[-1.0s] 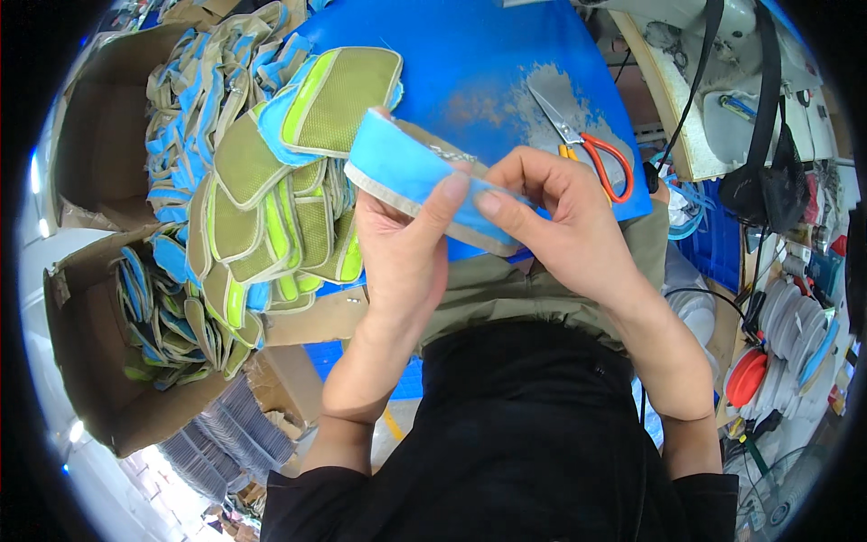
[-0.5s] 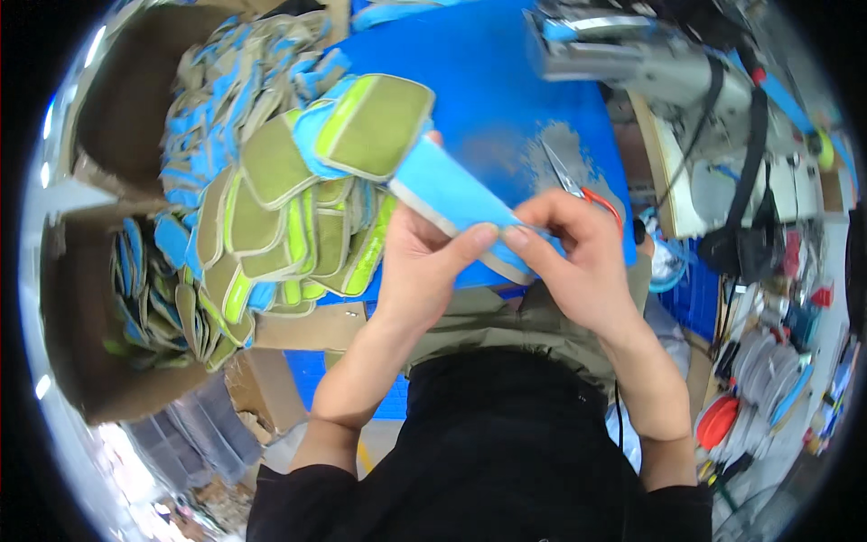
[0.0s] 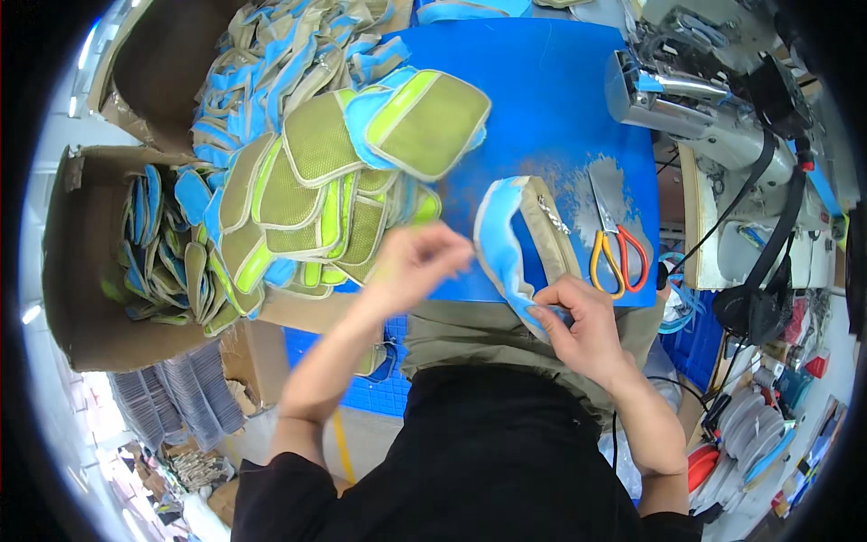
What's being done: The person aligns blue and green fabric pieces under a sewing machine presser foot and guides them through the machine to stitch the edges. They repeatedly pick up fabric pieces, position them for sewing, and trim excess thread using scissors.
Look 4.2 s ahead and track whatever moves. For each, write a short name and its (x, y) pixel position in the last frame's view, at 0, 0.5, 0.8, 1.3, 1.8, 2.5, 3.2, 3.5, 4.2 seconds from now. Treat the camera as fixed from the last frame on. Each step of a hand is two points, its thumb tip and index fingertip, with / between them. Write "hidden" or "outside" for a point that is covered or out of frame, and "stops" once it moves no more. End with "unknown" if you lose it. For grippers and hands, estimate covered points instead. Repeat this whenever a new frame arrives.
blue and khaki zippered fabric loop: (519, 248) (519, 330) (513, 371) (544, 286) (547, 284) (553, 293) (574, 302) stops
olive mesh panel with lime stripe: (427, 125) (421, 130) (439, 84) (530, 216) (581, 208) (589, 242) (582, 246) (575, 249) (565, 262)
left hand: (467, 256)/(468, 257) (467, 96)/(472, 73) (450, 35)/(447, 26) (451, 221)/(432, 205) (561, 245)/(567, 249) (570, 263)/(562, 243) (551, 261)/(536, 255) (548, 262)/(523, 260) (542, 272)/(513, 280)
right hand: (538, 311)/(542, 307) (523, 410)/(507, 401) (522, 423)/(508, 420) (581, 294)/(589, 284) (599, 294)/(610, 282) (592, 299)/(601, 292) (616, 297)/(631, 296) (614, 297)/(631, 299) (604, 302)/(628, 311)

